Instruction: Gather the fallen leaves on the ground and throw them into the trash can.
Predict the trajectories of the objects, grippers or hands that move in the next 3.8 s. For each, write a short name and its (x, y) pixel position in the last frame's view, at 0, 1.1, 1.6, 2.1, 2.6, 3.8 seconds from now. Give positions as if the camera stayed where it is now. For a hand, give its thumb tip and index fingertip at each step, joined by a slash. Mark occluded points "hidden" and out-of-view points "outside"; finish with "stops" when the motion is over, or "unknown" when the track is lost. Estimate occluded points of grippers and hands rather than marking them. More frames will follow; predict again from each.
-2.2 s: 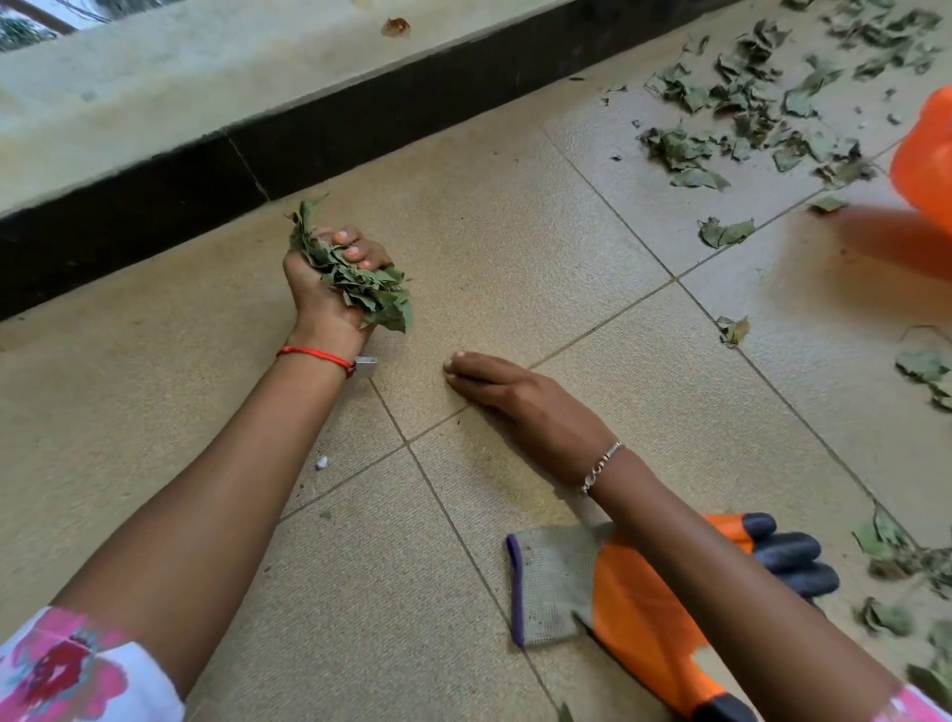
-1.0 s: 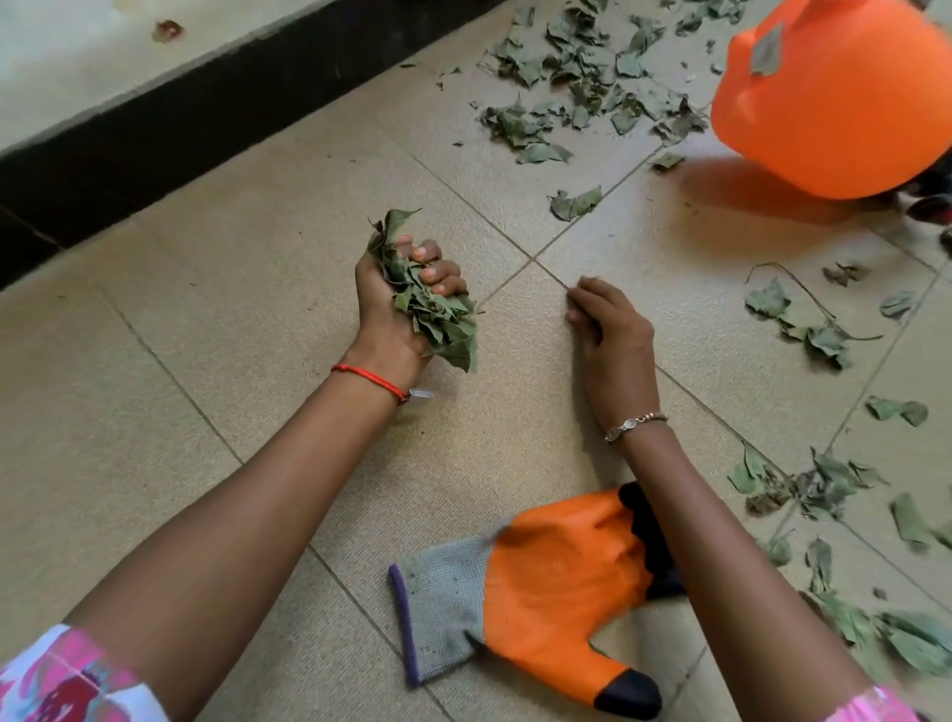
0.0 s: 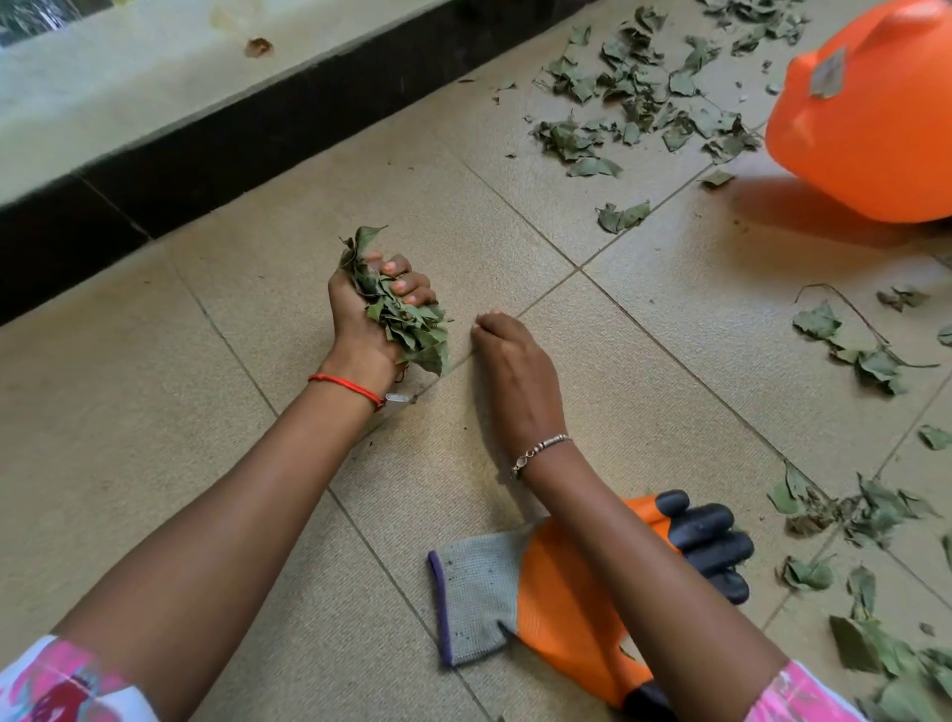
bunch of green leaves: (399, 310) (834, 226) hidden hidden hidden outside
left hand: (384, 257)/(379, 275) (727, 118)/(819, 78) unknown
right hand: (482, 342)/(474, 336) outside unknown

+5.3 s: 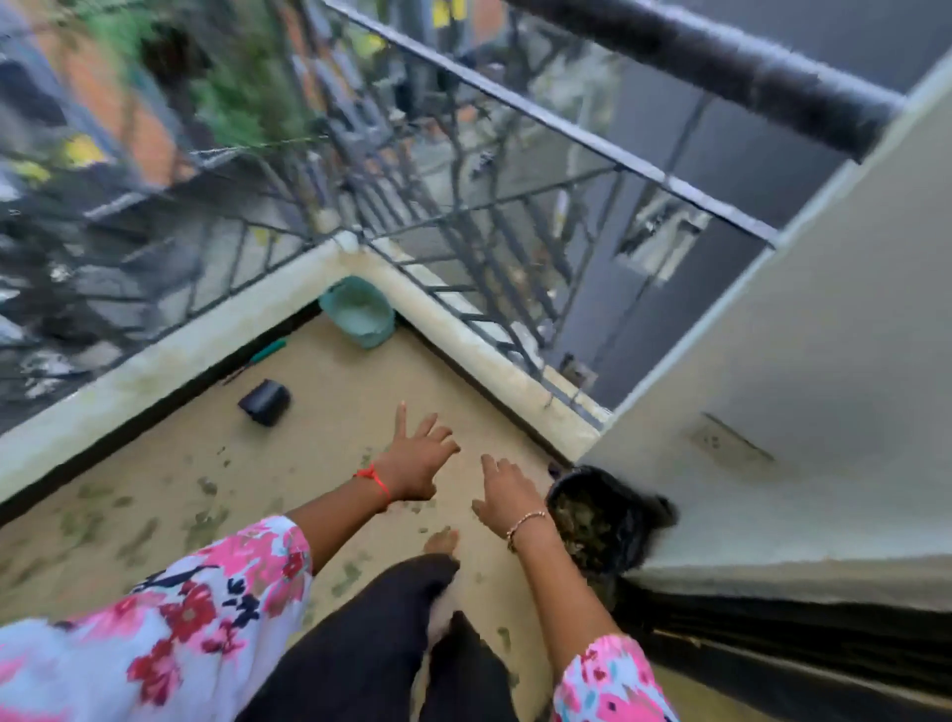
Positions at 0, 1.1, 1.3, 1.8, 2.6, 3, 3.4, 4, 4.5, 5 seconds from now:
left hand: (426, 478)/(453, 439) outside outside outside outside outside outside outside outside outside
right hand: (474, 497)/(482, 452) outside outside outside outside outside outside outside outside outside

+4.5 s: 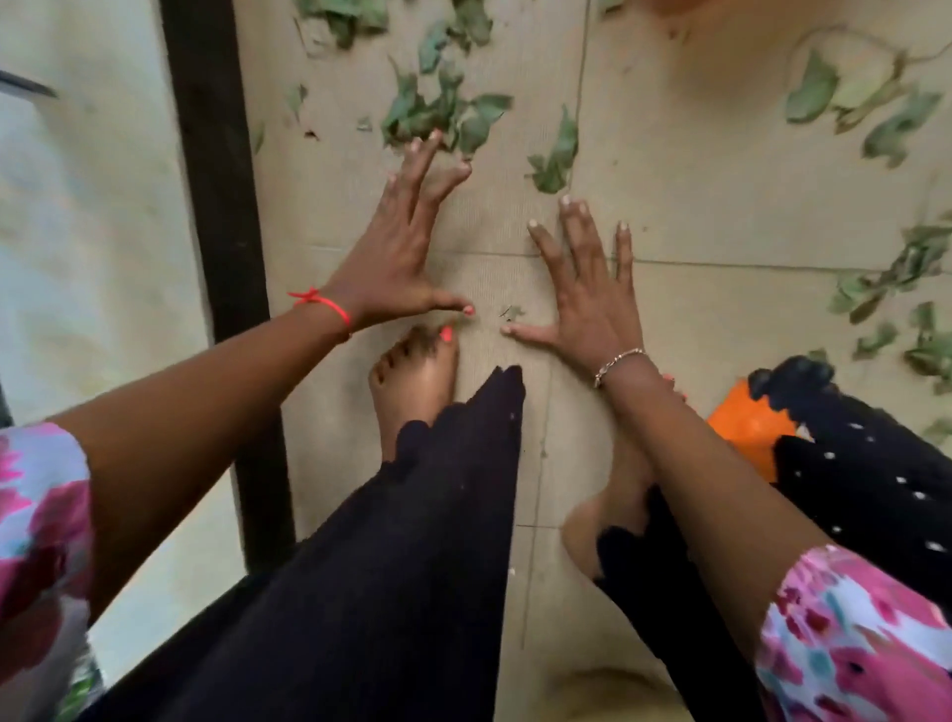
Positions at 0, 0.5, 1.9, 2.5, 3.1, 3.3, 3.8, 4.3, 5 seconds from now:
pile of dry green leaves: (431, 82) outside outside outside (376, 11) (380, 47) (376, 55) (401, 96) (386, 100)
left hand: (497, 301)/(473, 170) (469, 119)/outside outside outside (301, 44)/outside outside (310, 108)/(244, 49) (334, 37)/outside outside
right hand: (503, 324)/(536, 216) (466, 46)/outside outside outside outside outside outside outside outside

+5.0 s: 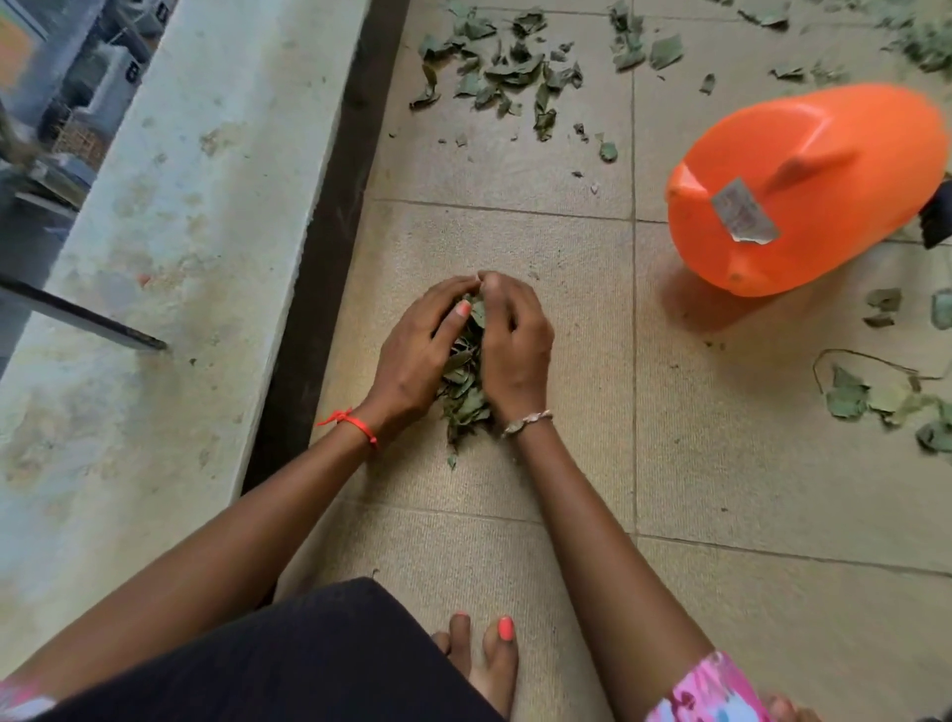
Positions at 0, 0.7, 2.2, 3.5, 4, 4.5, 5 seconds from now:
pile of dry green leaves: (466, 372) (475, 345) (395, 333) (380, 408) (358, 463) (361, 463) (388, 415)
left hand: (465, 301)/(480, 279) (467, 302)/(497, 292) (386, 267)/(386, 266) (372, 342)/(372, 336) (349, 398)/(349, 389) (354, 392)/(354, 383) (391, 355)/(387, 343)
right hand: (492, 275)/(479, 274) (493, 310)/(470, 300) (488, 250)/(490, 235) (508, 334)/(481, 341) (376, 408)/(370, 340) (379, 360)/(372, 334) (503, 328)/(513, 290)

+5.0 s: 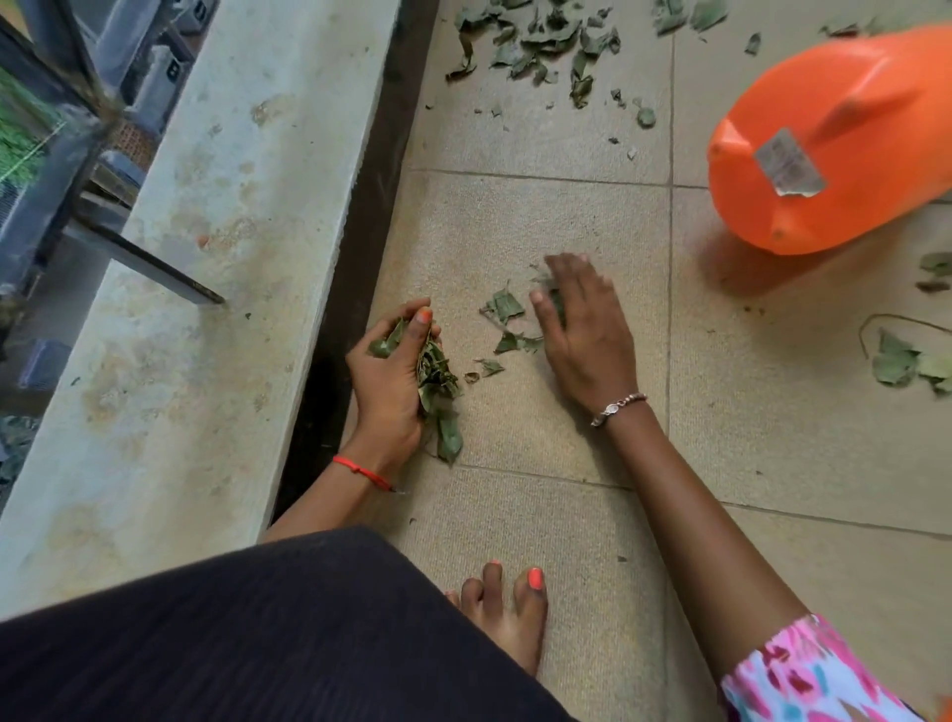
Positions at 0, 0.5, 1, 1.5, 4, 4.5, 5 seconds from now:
pile of dry green leaves: (427, 372) (475, 327) (474, 328) (490, 314) hidden hidden hidden
left hand: (430, 314)/(426, 302) (477, 287)/(479, 267) (472, 288)/(475, 269) (482, 302)/(484, 282) unknown
right hand: (539, 288)/(548, 255) (489, 317)/(491, 271) (456, 372)/(502, 284) (503, 314)/(510, 276) unknown

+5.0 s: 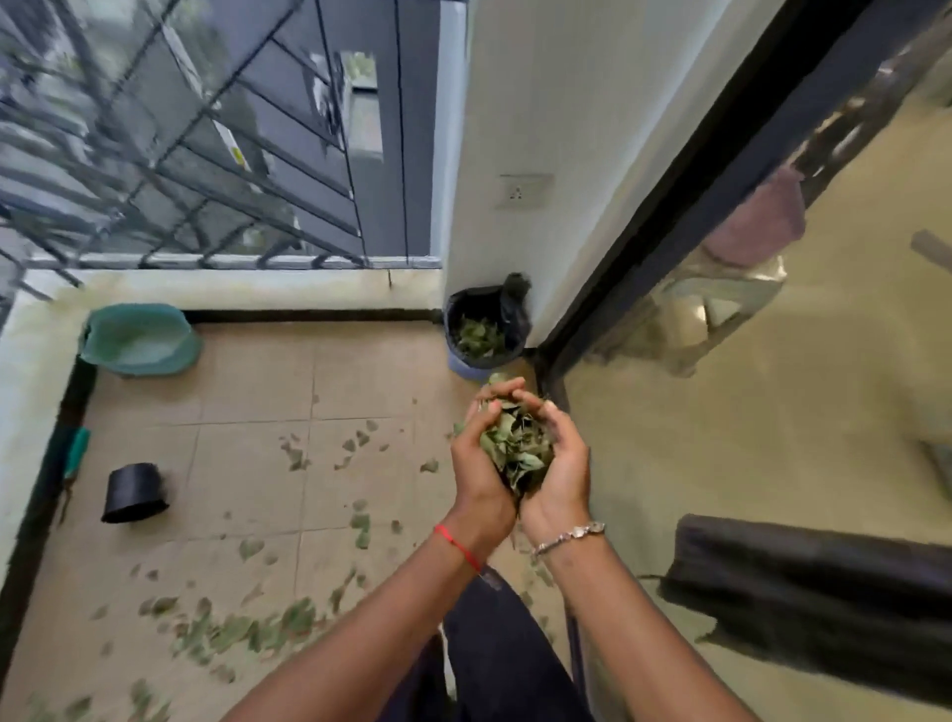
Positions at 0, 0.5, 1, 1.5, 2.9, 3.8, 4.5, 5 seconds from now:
pile of dry green leaves: (516, 444) (496, 318) (485, 318) (473, 302) hidden hidden hidden hidden
left hand: (506, 409)/(517, 386) (496, 307)/(501, 296) (492, 294)/(477, 314) (460, 314)/(461, 311) outside outside unknown
right hand: (542, 389)/(511, 388) (494, 313)/(492, 302) (494, 305)/(491, 304) (473, 322)/(479, 326) outside outside outside outside

